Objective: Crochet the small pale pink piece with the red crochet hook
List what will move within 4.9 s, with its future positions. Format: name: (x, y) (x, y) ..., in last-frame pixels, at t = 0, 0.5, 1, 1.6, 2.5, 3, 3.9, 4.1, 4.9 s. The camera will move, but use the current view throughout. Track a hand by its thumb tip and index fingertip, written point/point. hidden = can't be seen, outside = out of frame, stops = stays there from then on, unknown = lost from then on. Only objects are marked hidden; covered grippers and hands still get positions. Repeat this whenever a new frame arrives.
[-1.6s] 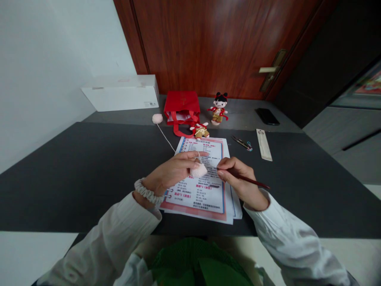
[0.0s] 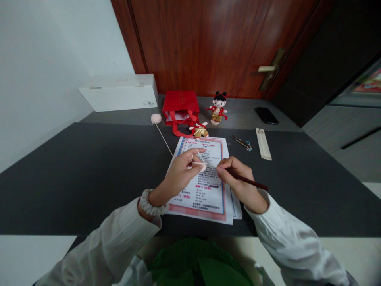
red crochet hook: (240, 178) (223, 190) (236, 183) (221, 192) (244, 179) (242, 173) (237, 182) (231, 189) (222, 193)
small pale pink crochet piece: (202, 167) (205, 175) (201, 165) (203, 173) (197, 177) (199, 182) (203, 167) stops
left hand: (206, 166)/(205, 168) (212, 170)/(214, 157) (205, 163)/(207, 160) (210, 168)/(210, 151) (202, 176)/(210, 164) (202, 179)/(213, 168) (206, 166)/(207, 166) (206, 164)/(209, 161) (209, 164)/(210, 151)
right hand: (216, 170)/(220, 175) (212, 178)/(207, 182) (215, 173)/(217, 177) (210, 175)/(209, 180) (219, 179)/(222, 178) (223, 172)/(229, 177) (217, 172)/(220, 178) (214, 175)/(216, 180) (211, 178)/(207, 183)

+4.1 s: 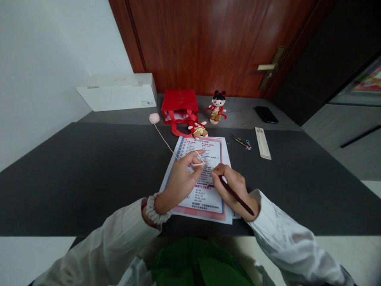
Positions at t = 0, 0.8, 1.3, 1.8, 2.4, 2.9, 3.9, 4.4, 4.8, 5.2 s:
red crochet hook: (230, 191) (221, 195) (242, 170) (225, 192) (243, 182) (243, 177) (224, 192) (221, 197) (240, 171) (220, 194)
small pale pink crochet piece: (202, 165) (204, 167) (203, 171) (205, 177) (198, 177) (197, 184) (204, 171) (201, 168) (202, 171) (203, 175)
left hand: (205, 165)/(208, 162) (208, 165)/(209, 152) (207, 169)/(205, 172) (212, 171)/(215, 157) (201, 176)/(210, 163) (201, 181)/(211, 172) (209, 171)/(213, 161) (205, 167)/(206, 149) (207, 170)/(205, 172) (212, 170)/(211, 154)
right hand: (213, 177)/(215, 182) (210, 179)/(206, 185) (219, 165)/(224, 172) (212, 179)/(210, 183) (217, 179)/(220, 179) (223, 179)/(227, 180) (211, 178)/(208, 182) (209, 183)/(205, 187) (219, 168)/(224, 173) (210, 179)/(206, 182)

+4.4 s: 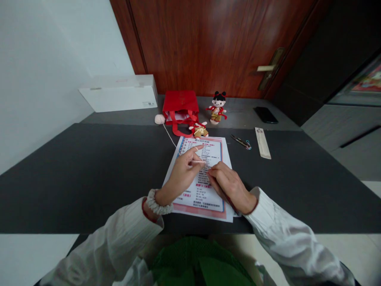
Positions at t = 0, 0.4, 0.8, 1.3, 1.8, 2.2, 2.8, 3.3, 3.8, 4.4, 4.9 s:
red crochet hook: (221, 191) (239, 166) (221, 188) (242, 179) (242, 169) (240, 175) (233, 180) (221, 186) (234, 182) (234, 176) (235, 177)
small pale pink crochet piece: (202, 164) (204, 167) (205, 171) (200, 173) (201, 179) (201, 167) (202, 162) (204, 172) (203, 164) (206, 171) (204, 170)
left hand: (206, 163)/(207, 147) (208, 165)/(206, 167) (213, 165)/(211, 151) (205, 171)/(211, 159) (205, 176)/(212, 168) (206, 166)/(203, 170) (204, 162)/(208, 160) (210, 166)/(212, 156) (204, 161)/(208, 154) (211, 168)/(211, 156) (208, 167)/(212, 154)
right hand: (210, 178)/(206, 182) (220, 163)/(225, 169) (211, 175)/(208, 177) (218, 176)/(221, 175) (224, 170)/(229, 173) (217, 168)/(222, 171) (215, 170)/(217, 174) (210, 176)/(205, 178) (215, 172)/(217, 177) (215, 168)/(217, 172) (216, 171)/(218, 172)

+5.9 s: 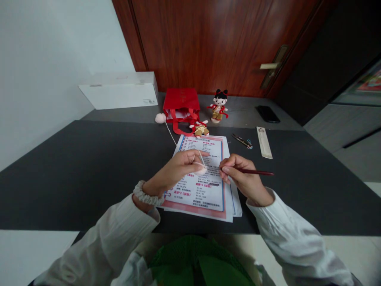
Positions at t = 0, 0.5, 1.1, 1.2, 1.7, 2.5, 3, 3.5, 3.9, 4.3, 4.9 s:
red crochet hook: (244, 171) (240, 174) (223, 186) (222, 189) (239, 171) (226, 185) (243, 178) (244, 170) (242, 175) (229, 183) (221, 187)
small pale pink crochet piece: (201, 169) (203, 165) (205, 171) (205, 172) (201, 162) (206, 172) (198, 173) (201, 174) (202, 168) (205, 163) (207, 165)
left hand: (206, 169)/(209, 162) (207, 163)/(205, 167) (213, 166)/(214, 159) (212, 165)/(214, 158) (205, 160)/(205, 165) (213, 166)/(215, 153) (203, 172)/(210, 161) (205, 172)/(211, 162) (206, 166)/(203, 170) (205, 163)/(209, 164) (209, 162)/(212, 150)
right hand: (222, 169)/(226, 173) (218, 167)/(221, 171) (211, 175)/(207, 178) (211, 175)/(206, 178) (218, 164)/(221, 170) (213, 174)/(211, 177) (219, 176)/(222, 174) (224, 170)/(228, 173) (218, 169)/(222, 172) (213, 171)/(213, 174) (211, 174)/(206, 178)

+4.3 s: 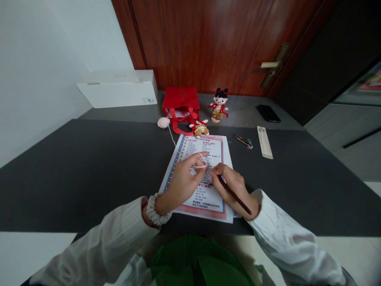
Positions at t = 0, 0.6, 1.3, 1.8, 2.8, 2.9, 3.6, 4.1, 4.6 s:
red crochet hook: (229, 190) (222, 193) (240, 173) (235, 188) (241, 174) (243, 177) (226, 192) (220, 194) (244, 178)
small pale pink crochet piece: (205, 168) (206, 170) (203, 172) (206, 177) (200, 182) (201, 178) (204, 170) (206, 171) (201, 171)
left hand: (205, 168)/(209, 169) (209, 167)/(212, 154) (208, 172)/(206, 171) (211, 172)/(215, 158) (204, 179)/(211, 168) (205, 176)/(209, 168) (207, 169)/(212, 160) (208, 168)/(210, 154) (205, 169)/(203, 174)
right hand: (213, 176)/(213, 180) (211, 179)/(206, 184) (218, 169)/(222, 174) (214, 177)/(216, 180) (223, 173)/(227, 179) (221, 173)/(226, 178) (211, 177)/(211, 182) (210, 178)/(207, 183) (220, 169)/(225, 175)

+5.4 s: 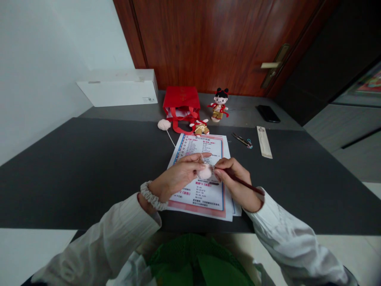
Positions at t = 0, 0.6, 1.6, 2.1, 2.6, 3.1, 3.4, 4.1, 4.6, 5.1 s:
red crochet hook: (237, 179) (246, 177) (244, 176) (226, 188) (224, 189) (240, 168) (224, 190) (244, 177) stops
small pale pink crochet piece: (205, 172) (197, 178) (202, 169) (206, 175) (204, 165) (204, 169) (206, 172) (197, 173) (196, 180) (197, 184)
left hand: (209, 168)/(215, 155) (202, 174)/(211, 170) (207, 167)/(206, 170) (213, 170)/(215, 165) (206, 163)/(210, 154) (209, 168)/(210, 165) (215, 167)/(215, 154) (202, 172)/(211, 162) (201, 178)/(212, 170) (202, 181)/(213, 172)
right hand: (216, 172)/(218, 173) (221, 178)/(223, 177) (220, 168)/(224, 173) (212, 177)/(211, 181) (212, 176)/(211, 181) (219, 164)/(223, 171) (213, 176)/(210, 180) (219, 175)/(222, 174) (222, 181)/(225, 179) (225, 179)/(229, 180)

